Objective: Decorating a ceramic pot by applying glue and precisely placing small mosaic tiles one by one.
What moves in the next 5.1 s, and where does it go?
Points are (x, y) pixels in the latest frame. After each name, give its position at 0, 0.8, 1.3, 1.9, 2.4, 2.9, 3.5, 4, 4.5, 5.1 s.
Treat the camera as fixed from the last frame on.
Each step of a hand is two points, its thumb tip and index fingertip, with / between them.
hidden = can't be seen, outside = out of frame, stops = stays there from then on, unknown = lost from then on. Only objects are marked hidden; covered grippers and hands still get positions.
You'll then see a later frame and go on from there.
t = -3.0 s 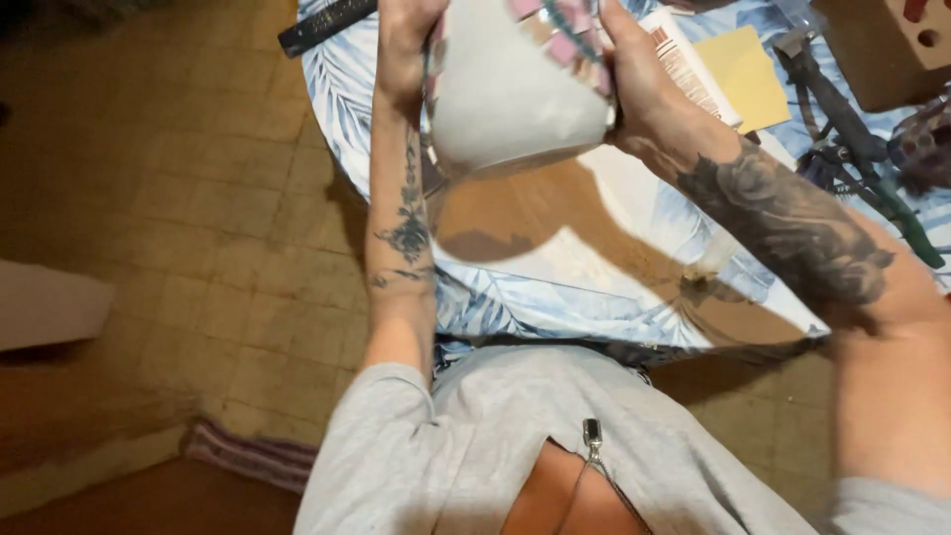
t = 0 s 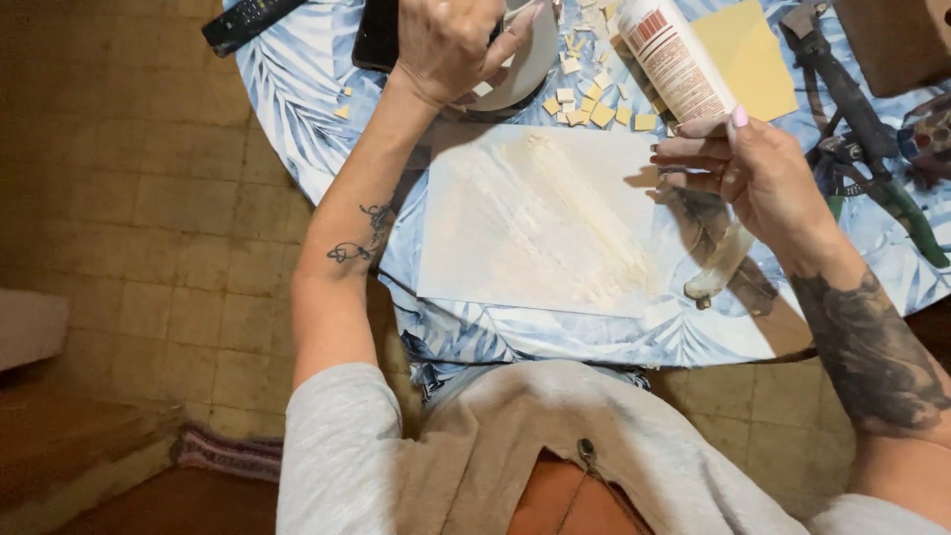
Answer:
white Congo glue bottle: (673, 59) (673, 59) (673, 59) (755, 60) (779, 60) stops
glass cutter with translucent handle: (719, 262) (719, 262) (719, 262) (719, 262) (719, 262) (765, 204) (766, 223) (756, 218) (757, 222) (732, 229)
right hand: (737, 112)/(684, 134) (560, 231)/(542, 159) (681, 152)/(707, 106) (758, 66)/(781, 73) (619, 225)/(638, 165) (752, 217)/(789, 194) (782, 170)/(797, 158) (753, 177)/(773, 165) (727, 147)/(732, 131) (630, 112)/(630, 98)

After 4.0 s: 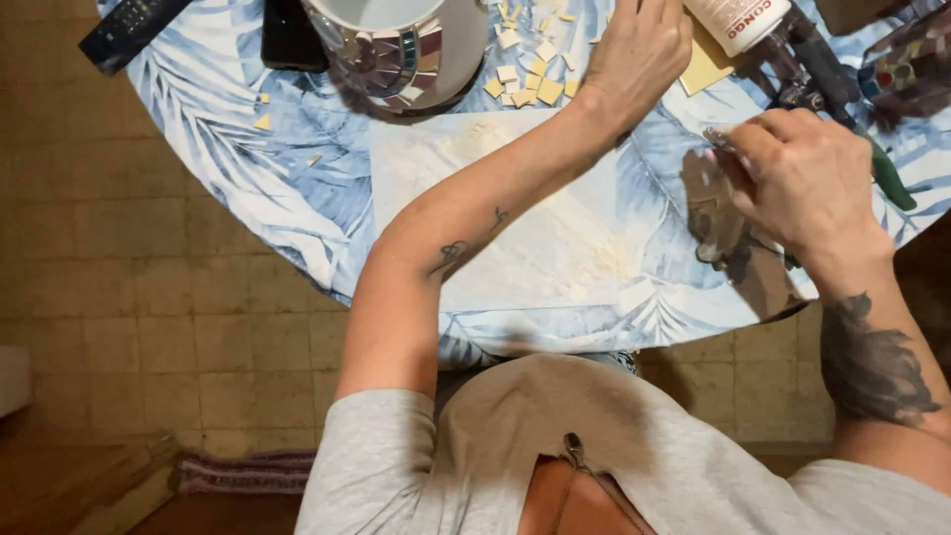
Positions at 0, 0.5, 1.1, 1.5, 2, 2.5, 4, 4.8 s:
small yellow mosaic tile: hidden hidden hidden hidden (512, 85) (520, 147) hidden hidden
left hand: (651, 33)/(659, 31) (603, 233)/(615, 215) (528, 232)/(513, 209) (526, 230)/(511, 207) (521, 230)/(509, 207) (526, 185)/(484, 136) (548, 325)/(533, 266) (549, 339)/(533, 270)
right hand: (715, 154)/(734, 139) (685, 124)/(689, 105) (579, 94)/(577, 79) (568, 69)/(551, 61) (505, 87)/(513, 65) (528, 138)/(534, 148) (456, 160)/(481, 165) (527, 220)/(541, 217)

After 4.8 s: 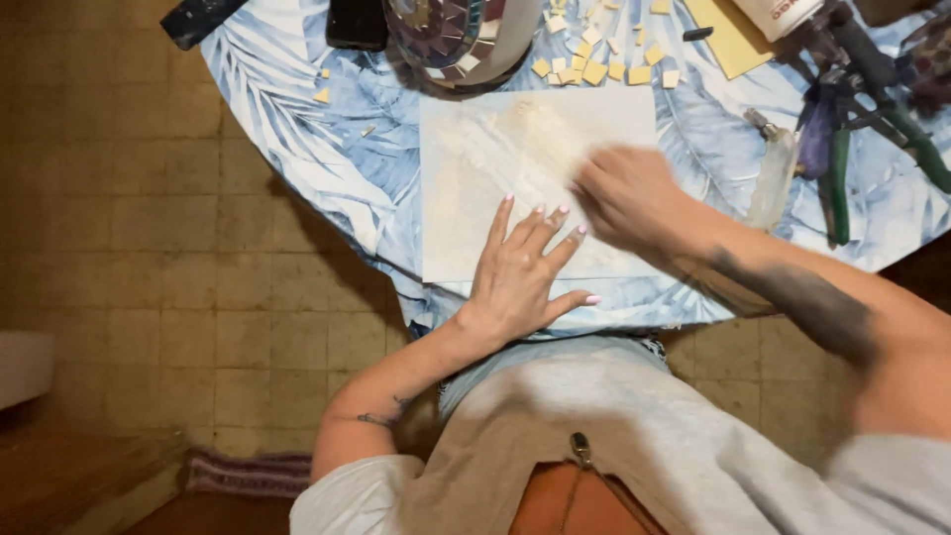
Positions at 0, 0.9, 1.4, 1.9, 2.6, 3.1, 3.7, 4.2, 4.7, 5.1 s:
left hand: (598, 299)/(582, 230) (607, 306)/(585, 231) (608, 299)/(587, 231) (619, 217)/(610, 178) (605, 235)/(593, 188) (596, 275)/(587, 223) stops
right hand: (575, 186)/(589, 184) (594, 189)/(608, 193) (640, 227)/(657, 230) (626, 194)/(641, 240) (616, 196)/(626, 214) (533, 138)/(549, 139) (547, 155)/(559, 150) (602, 203)/(615, 198) (621, 213)/(629, 210) (543, 139)/(553, 144)

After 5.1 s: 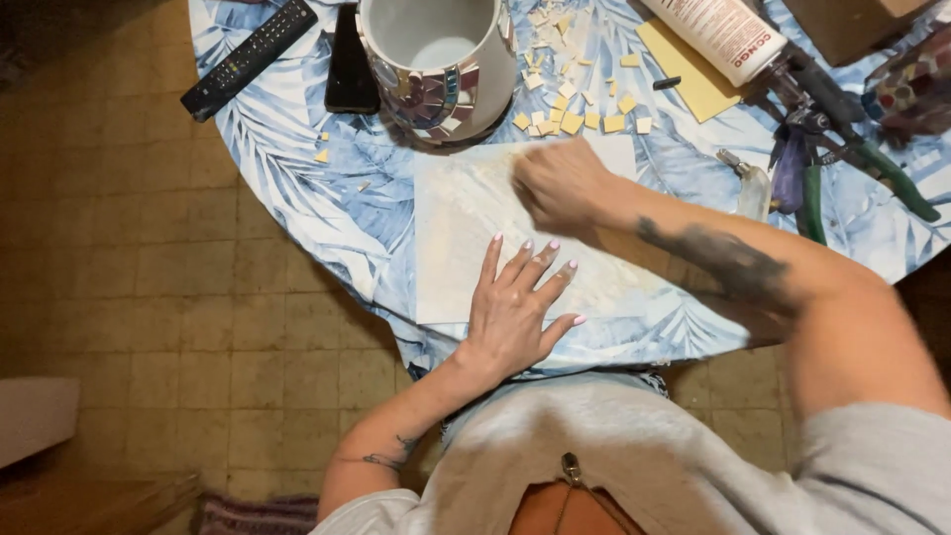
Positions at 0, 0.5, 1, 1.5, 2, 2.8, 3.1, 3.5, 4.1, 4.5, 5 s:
left hand: (581, 317)/(573, 269) (582, 318)/(575, 269) (582, 318)/(572, 270) (581, 316)/(573, 267) (579, 317)/(569, 269) (608, 295)/(581, 230) (604, 263)/(584, 210) (593, 255)/(593, 217) (590, 320)/(575, 264) (591, 324)/(571, 270) (598, 335)/(575, 269)
right hand: (526, 190)/(536, 194) (511, 179)/(521, 183) (540, 206)/(551, 205) (583, 240)/(591, 236) (602, 253)/(611, 248) (613, 231)/(617, 251) (603, 229)/(615, 263) (611, 226)/(624, 266) (615, 261)/(626, 258) (525, 193)/(532, 190) (525, 197)/(536, 194)

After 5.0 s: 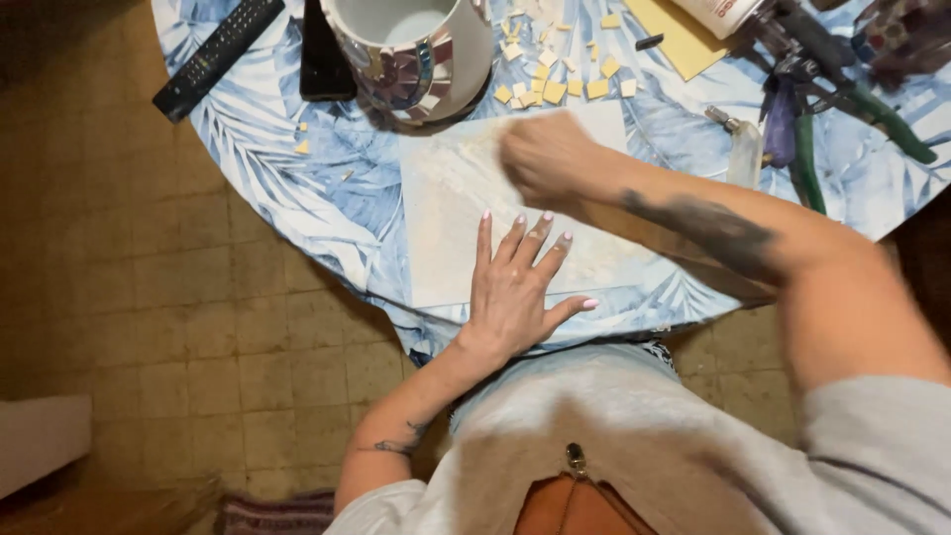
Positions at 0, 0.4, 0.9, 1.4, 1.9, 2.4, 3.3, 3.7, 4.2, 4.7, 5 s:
left hand: (595, 304)/(568, 239) (595, 307)/(567, 238) (595, 308)/(568, 239) (593, 311)/(568, 241) (595, 312)/(567, 239) (603, 270)/(587, 209) (605, 229)/(600, 194) (605, 237)/(597, 222) (601, 224)/(605, 230) (591, 217)/(600, 232) (591, 214)/(602, 231)
right hand: (513, 170)/(524, 166) (604, 233)/(617, 228) (589, 223)/(601, 218) (526, 175)/(535, 172) (487, 158)/(496, 151) (621, 207)/(630, 224) (614, 209)/(629, 245) (626, 221)/(610, 217) (609, 214)/(613, 221) stops

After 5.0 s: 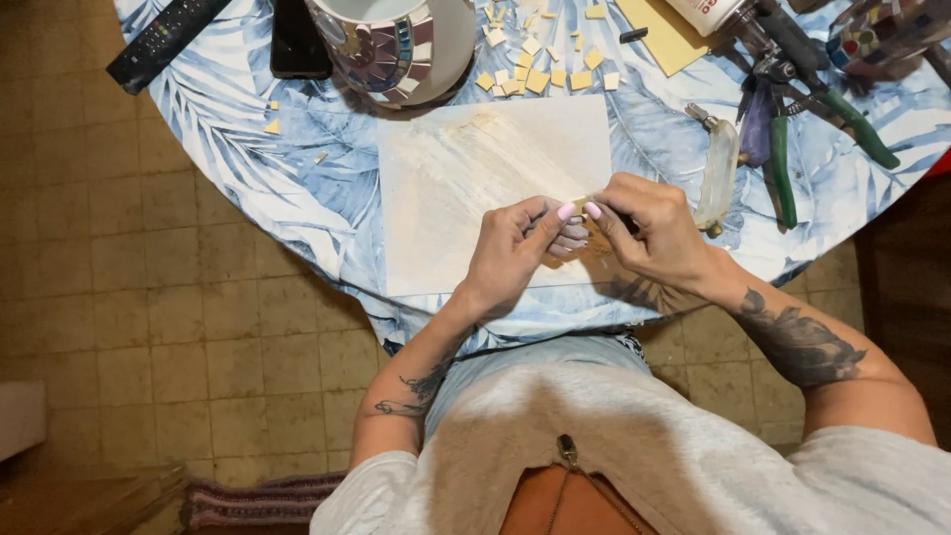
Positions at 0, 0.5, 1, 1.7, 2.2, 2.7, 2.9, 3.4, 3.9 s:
white Congo glue bottle: (707, 10) (690, 0) (658, 44) (695, 116) (694, 126) (725, 125) stops
small yellow mosaic tile: (580, 207) (574, 222) (546, 212) (560, 211) (560, 212) (564, 217) stops
left hand: (570, 206)/(581, 224) (586, 242)/(570, 221) (577, 225)/(551, 197) (566, 227)/(545, 202) (563, 224)/(546, 203) (566, 226)/(550, 208) (568, 227)/(550, 208) (565, 229)/(546, 210) (560, 229)/(548, 212)
right hand: (588, 203)/(590, 219) (670, 1)/(703, 6) (678, 60)/outside (680, 178)/(763, 48) (673, 202)/(732, 57) (695, 192)/(806, 94) (687, 186)/(780, 109) (682, 188)/(754, 130) (692, 201)/(752, 113)

